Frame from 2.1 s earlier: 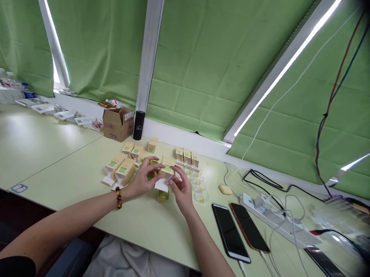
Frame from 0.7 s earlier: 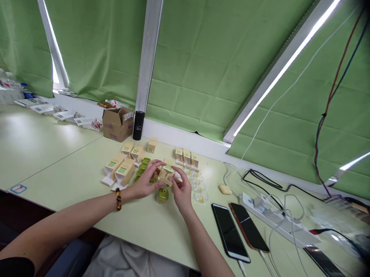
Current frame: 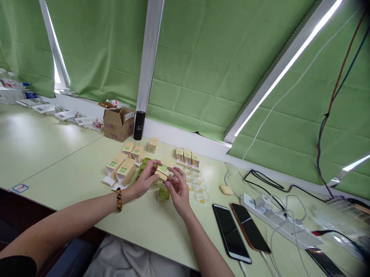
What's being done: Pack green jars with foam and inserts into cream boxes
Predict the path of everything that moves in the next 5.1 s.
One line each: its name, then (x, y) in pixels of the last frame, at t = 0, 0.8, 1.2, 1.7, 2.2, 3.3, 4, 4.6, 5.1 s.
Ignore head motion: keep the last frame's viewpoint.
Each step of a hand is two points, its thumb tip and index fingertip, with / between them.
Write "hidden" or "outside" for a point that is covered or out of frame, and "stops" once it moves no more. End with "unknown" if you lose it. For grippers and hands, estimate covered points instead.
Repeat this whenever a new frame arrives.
cream cardboard box with green label: (164, 172) (166, 172) (166, 172) (167, 171) (165, 163) (158, 162) (164, 173) (167, 191) (167, 193)
clear jar with green lid: (164, 195) (164, 195) (164, 195) (164, 195) (164, 195) (163, 194) (173, 189) (177, 182) (176, 181)
left hand: (160, 174)/(161, 166) (164, 178)/(162, 168) (164, 176)/(161, 169) (163, 176)/(163, 168) (161, 172)/(160, 162) (159, 167)/(154, 157) (161, 178)/(160, 166) (162, 194)/(165, 183) (161, 195)/(169, 179)
right hand: (168, 181)/(169, 169) (168, 180)/(170, 169) (169, 179)/(170, 170) (172, 177)/(171, 169) (172, 182)/(177, 164) (168, 191)/(166, 185) (174, 191)/(172, 184) (181, 184)/(178, 176) (178, 181)/(176, 174)

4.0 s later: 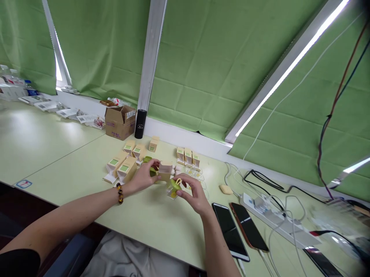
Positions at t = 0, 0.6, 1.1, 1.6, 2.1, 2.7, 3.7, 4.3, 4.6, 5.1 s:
cream cardboard box with green label: (165, 172) (167, 189) stops
clear jar with green lid: (174, 187) (178, 181) (176, 180) (177, 179) (171, 181) (167, 185) stops
left hand: (161, 176)/(161, 165) (162, 192)/(166, 182) (162, 193)/(170, 177) (165, 180)/(167, 181) (160, 180)/(168, 171) (161, 180)/(169, 171) (160, 180)/(169, 172) (160, 177)/(168, 172) (161, 179)/(164, 174) (163, 182)/(165, 174)
right hand: (175, 190)/(172, 183) (182, 182)/(179, 175) (179, 180)/(177, 172) (179, 180)/(176, 172) (175, 185)/(173, 176) (172, 185)/(169, 183) (169, 184)/(167, 187) (179, 180)/(179, 174) (176, 182)/(178, 174) (172, 183)/(176, 174)

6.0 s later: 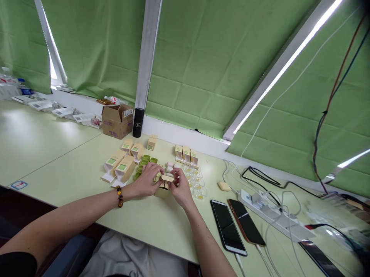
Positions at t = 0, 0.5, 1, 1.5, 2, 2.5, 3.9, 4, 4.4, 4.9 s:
left hand: (159, 181)/(163, 177) (157, 181)/(162, 179) (156, 179)/(161, 178) (158, 185)/(160, 185) (157, 185)/(158, 187) (157, 187)/(155, 190) (154, 178)/(159, 179) (154, 178)/(157, 181) (154, 182)/(153, 186) (155, 172)/(159, 173)
right hand: (170, 183)/(171, 174) (175, 182)/(172, 179) (171, 186)/(170, 185) (171, 188)/(171, 187) (172, 188)/(170, 190) (172, 189)/(170, 194) (175, 192)/(177, 186) (175, 191)/(177, 185) (177, 185)/(176, 182) (184, 178)/(183, 177)

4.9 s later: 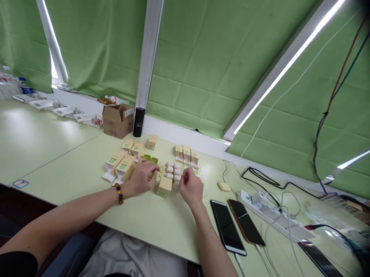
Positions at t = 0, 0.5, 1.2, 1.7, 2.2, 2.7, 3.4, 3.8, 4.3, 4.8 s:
cream cardboard box with green label: (165, 187) (165, 187) (169, 151) (164, 146) (160, 142) stops
left hand: (155, 172)/(159, 173) (166, 193)/(172, 177) (165, 153)/(174, 144) (163, 149)/(166, 145) (164, 159)/(166, 151) (167, 157)/(168, 146) (167, 153)/(166, 141) (167, 151)/(166, 143) (163, 140)/(164, 144) (138, 177)/(136, 179)
right hand: (184, 178)/(183, 177) (186, 177)/(184, 175) (185, 176)/(183, 172) (182, 177)/(180, 173) (181, 177)/(178, 173) (180, 178)/(177, 173) (178, 179)/(175, 173) (177, 179)/(174, 173) (167, 183)/(164, 178) (160, 188)/(158, 187)

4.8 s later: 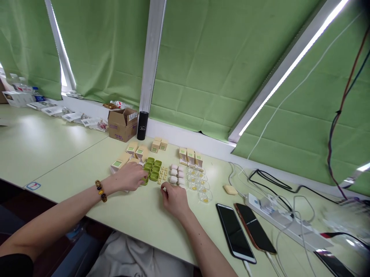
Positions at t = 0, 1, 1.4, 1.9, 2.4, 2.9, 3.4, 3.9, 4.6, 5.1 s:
green square jar lid: (145, 180) (177, 173) (172, 169) (174, 174) (172, 178) (164, 164) (162, 164) (161, 165) (163, 167) (166, 169)
small cream ring insert: (159, 182) (159, 182) (159, 182) (159, 182) (159, 182) (159, 182) (159, 182) (164, 184) (172, 178) (175, 177)
left hand: (142, 180)/(141, 182) (171, 175)/(172, 176) (171, 175)/(174, 175) (173, 179)/(176, 179) (163, 178)/(177, 174) (164, 169)/(166, 160) (159, 167)/(165, 160) (159, 167)/(164, 160) (162, 171)/(167, 161) (167, 176)/(168, 163)
right hand: (165, 191)/(163, 190) (174, 180)/(182, 170) (171, 181)/(180, 170) (175, 180)/(178, 170) (172, 181)/(173, 170) (167, 186)/(162, 186) (164, 190)/(158, 188) (168, 186)/(162, 184) (175, 177)/(173, 176) (180, 175)/(178, 175)

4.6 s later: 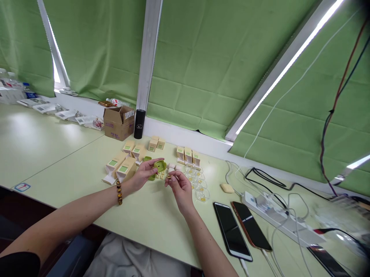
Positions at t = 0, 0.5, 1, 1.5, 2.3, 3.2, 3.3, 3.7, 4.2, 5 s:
green square jar lid: (160, 166) (163, 169) (166, 174) (166, 178) (166, 178) (166, 179) (166, 179) (165, 175) (168, 176) (167, 178)
small cream ring insert: (169, 178) (172, 176) (173, 177) (170, 178) hidden hidden hidden (171, 178) (168, 176) (163, 172)
left hand: (159, 170)/(164, 160) (164, 175)/(166, 162) (167, 181)/(167, 168) (167, 185)/(169, 172) (167, 185)/(170, 174) (168, 187)/(171, 175) (169, 186)/(171, 174) (167, 182)/(169, 169) (167, 181)/(167, 167) (164, 175)/(162, 177)
right hand: (172, 176)/(170, 175) (177, 174)/(176, 174) (174, 180)/(172, 176) (173, 181)/(169, 177) (172, 181)/(168, 179) (172, 181)/(167, 181) stops

